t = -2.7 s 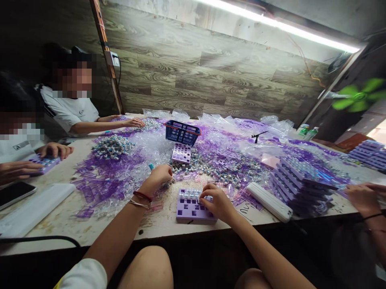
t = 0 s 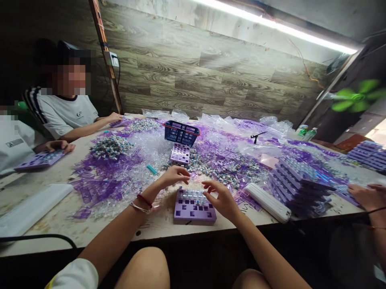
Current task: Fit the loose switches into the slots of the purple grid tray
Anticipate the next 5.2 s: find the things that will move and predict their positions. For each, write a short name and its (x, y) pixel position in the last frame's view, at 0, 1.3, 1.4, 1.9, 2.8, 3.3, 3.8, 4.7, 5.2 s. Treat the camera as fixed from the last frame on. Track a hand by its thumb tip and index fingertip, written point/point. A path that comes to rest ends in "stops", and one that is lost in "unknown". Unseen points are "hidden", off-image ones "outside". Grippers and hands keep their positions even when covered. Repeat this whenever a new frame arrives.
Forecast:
left hand: (190, 179)/(190, 179) (196, 198)/(200, 195) (197, 198)/(200, 195) (194, 197)/(199, 195) (200, 204)/(203, 194) (198, 206)/(201, 195) (197, 201)/(201, 192) (196, 203)/(201, 195) (196, 203)/(201, 196)
right hand: (205, 192)/(201, 185) (201, 201)/(198, 202) (202, 201)/(198, 201) (202, 202)/(198, 203) (198, 202)/(202, 197) (202, 203)/(207, 189) (203, 199)/(201, 195) (205, 202)/(203, 200) (203, 203)/(199, 204)

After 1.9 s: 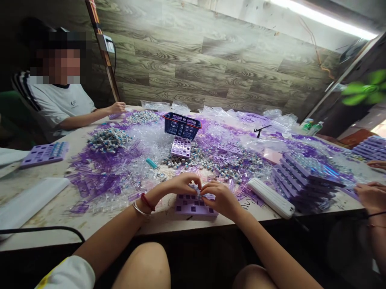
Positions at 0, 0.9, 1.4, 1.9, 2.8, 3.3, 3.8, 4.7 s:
left hand: (195, 192)/(200, 190) (201, 199)/(204, 189) (199, 200)/(202, 189) (198, 196)/(202, 187) (197, 197)/(202, 190) (197, 197)/(202, 190) (203, 199)/(204, 191) (202, 198)/(200, 200)
right hand: (203, 197)/(199, 198) (199, 197)/(203, 192) (203, 198)/(209, 183) (204, 194)/(202, 190) (206, 197)/(204, 195) (205, 198)/(200, 199) (204, 198)/(200, 201) (205, 197)/(202, 204)

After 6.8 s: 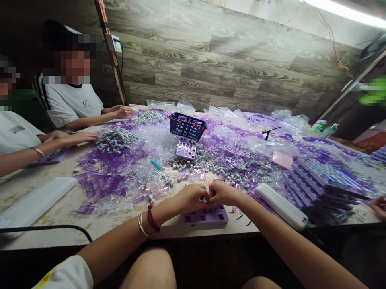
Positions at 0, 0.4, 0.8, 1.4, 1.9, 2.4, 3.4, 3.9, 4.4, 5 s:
purple grid tray: (205, 212) (205, 211) (204, 210) (208, 194) (206, 195) (205, 196) (206, 199) (203, 209) (208, 182) (211, 190)
left hand: (207, 207)/(209, 205) (208, 206)/(208, 206) (206, 209)/(209, 191) (209, 192)/(211, 173) (207, 193)/(206, 176) (208, 194)/(206, 179) (210, 193)/(210, 182) (207, 203)/(211, 196) (207, 178)/(207, 166) (208, 191)/(207, 174)
right hand: (211, 206)/(213, 206) (211, 206)/(216, 206) (209, 204)/(216, 197) (211, 191)/(212, 186) (209, 191)/(210, 185) (209, 193)/(209, 184) (211, 192)/(212, 189) (206, 193)/(205, 186) (209, 186)/(212, 178) (206, 191)/(207, 184)

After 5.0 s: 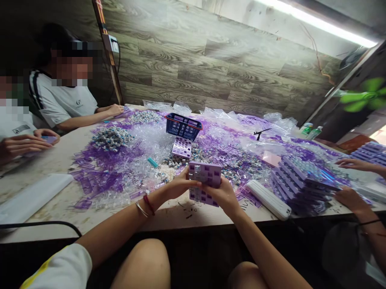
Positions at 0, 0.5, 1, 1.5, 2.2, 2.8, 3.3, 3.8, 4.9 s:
purple grid tray: (204, 184) (204, 187) (204, 187) (195, 203) (197, 199) stops
left hand: (202, 185)/(201, 170) (202, 189)/(201, 173) (204, 188)/(201, 172) (202, 190)/(206, 188) (161, 173)/(164, 173) (163, 177)/(166, 177) (182, 172)/(183, 172) (199, 183)/(200, 179) (175, 163)/(176, 162)
right hand: (200, 185)/(200, 179) (201, 187)/(199, 183) (200, 185)/(198, 181) (206, 179)/(210, 169) (206, 186)/(206, 181) (202, 181)/(201, 178) (203, 182)/(201, 179) (197, 184)/(197, 182) (197, 190)/(195, 194)

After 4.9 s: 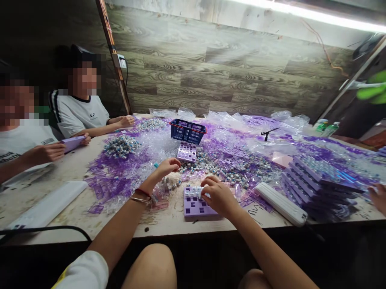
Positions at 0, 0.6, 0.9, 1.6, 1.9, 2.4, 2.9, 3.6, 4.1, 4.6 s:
left hand: (181, 167)/(182, 166) (177, 177)/(182, 177) (178, 177)/(182, 179) (178, 177)/(181, 178) (185, 175)/(186, 174) (202, 198)/(202, 194) (202, 199)/(202, 195) (202, 201)/(201, 196) (202, 200)/(201, 196) (200, 201)/(203, 191)
right hand: (203, 193)/(201, 198) (201, 194)/(199, 198) (203, 194)/(201, 198) (203, 196)/(200, 198) (202, 196)/(201, 199) (209, 186)/(208, 185) (210, 186)/(209, 186) (209, 186)/(208, 187) (208, 188)/(207, 186) (201, 195)/(203, 185)

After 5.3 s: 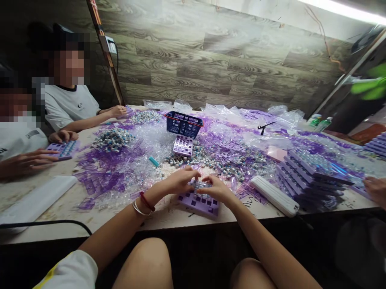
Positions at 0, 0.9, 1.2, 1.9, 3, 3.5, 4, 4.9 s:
left hand: (192, 187)/(199, 179) (199, 192)/(202, 175) (199, 191)/(202, 175) (198, 191)/(200, 174) (198, 194)/(199, 177) (199, 193)/(196, 180) (176, 165)/(182, 164) (172, 167)/(176, 166)
right hand: (198, 189)/(202, 181) (200, 188)/(204, 178) (200, 188)/(203, 179) (200, 188)/(202, 177) (200, 194)/(200, 179) (201, 191)/(201, 175) (215, 173)/(207, 167) (215, 169)/(210, 167)

